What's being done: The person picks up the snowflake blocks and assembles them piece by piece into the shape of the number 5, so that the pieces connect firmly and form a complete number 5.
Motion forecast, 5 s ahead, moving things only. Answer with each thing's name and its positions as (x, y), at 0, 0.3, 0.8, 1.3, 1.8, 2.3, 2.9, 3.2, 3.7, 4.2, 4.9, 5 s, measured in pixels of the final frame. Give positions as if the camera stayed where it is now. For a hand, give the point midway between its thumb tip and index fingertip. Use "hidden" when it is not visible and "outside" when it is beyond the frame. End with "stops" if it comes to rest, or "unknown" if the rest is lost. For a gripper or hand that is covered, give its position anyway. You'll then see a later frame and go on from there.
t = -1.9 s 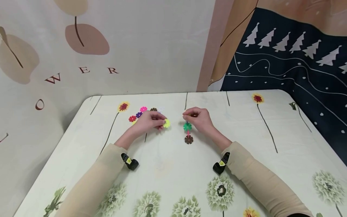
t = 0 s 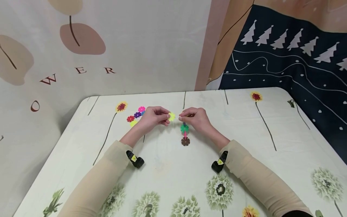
multicolored snowflake block chain: (184, 128) (184, 128) (184, 128) (186, 128) (188, 130) (190, 129) stops
yellow snowflake block: (171, 116) (172, 116) (173, 116) (173, 117) (175, 118) (177, 118) stops
red snowflake block: hidden hidden hidden hidden hidden (140, 127) (140, 126) (139, 127) (144, 127) (161, 122) (170, 120) (170, 120)
left hand: (165, 115) (166, 115) (167, 114) (166, 115) (166, 116) (142, 116) (136, 127) (136, 128) (140, 125) (155, 121) (163, 120) (163, 120)

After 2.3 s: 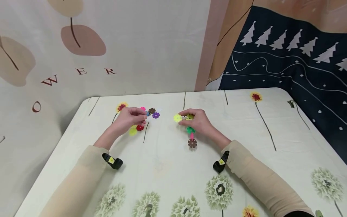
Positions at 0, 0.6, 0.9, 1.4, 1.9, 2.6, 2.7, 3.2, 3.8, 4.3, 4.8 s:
red snowflake block: (140, 127) (141, 127) (139, 127) (145, 127) (161, 122) (170, 120) (170, 120) (172, 121) (173, 121) stops
left hand: (142, 116) (136, 128) (136, 128) (140, 125) (155, 121) (163, 120) (163, 120) (165, 122) stops

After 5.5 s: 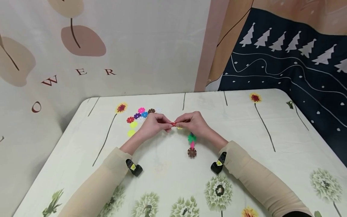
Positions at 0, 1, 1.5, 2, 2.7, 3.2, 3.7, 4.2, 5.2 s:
yellow snowflake block: (131, 133) (131, 133) (132, 133) (135, 133) (160, 125) (169, 122) (170, 122) stops
left hand: (166, 125) (127, 129) (125, 134) (129, 132) (154, 124) (163, 120) (165, 120) stops
right hand: (170, 124) (174, 122) (175, 121) (175, 121) (176, 121) (176, 120) (175, 121) (175, 122) (173, 123)

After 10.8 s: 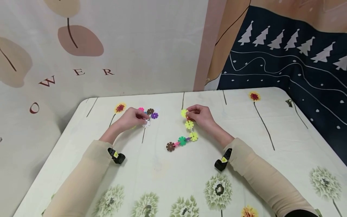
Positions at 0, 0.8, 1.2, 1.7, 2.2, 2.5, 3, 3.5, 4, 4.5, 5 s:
multicolored snowflake block chain: (182, 140) (182, 140) (183, 140) (182, 140) (181, 140) (179, 141) (177, 141) stops
white snowflake block: (147, 123) (153, 126) (167, 120) (174, 116) (178, 115) stops
left hand: (143, 121) (148, 124) (160, 118) (167, 116) (170, 116) stops

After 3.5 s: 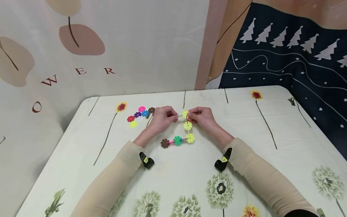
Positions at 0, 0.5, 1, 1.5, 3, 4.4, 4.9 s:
yellow snowflake block: (134, 124) (134, 124) (134, 124) (134, 124) (134, 124) (132, 124) (142, 123)
left hand: (173, 117) (172, 116) (172, 116) (172, 116) (137, 111) (127, 124) (137, 121)

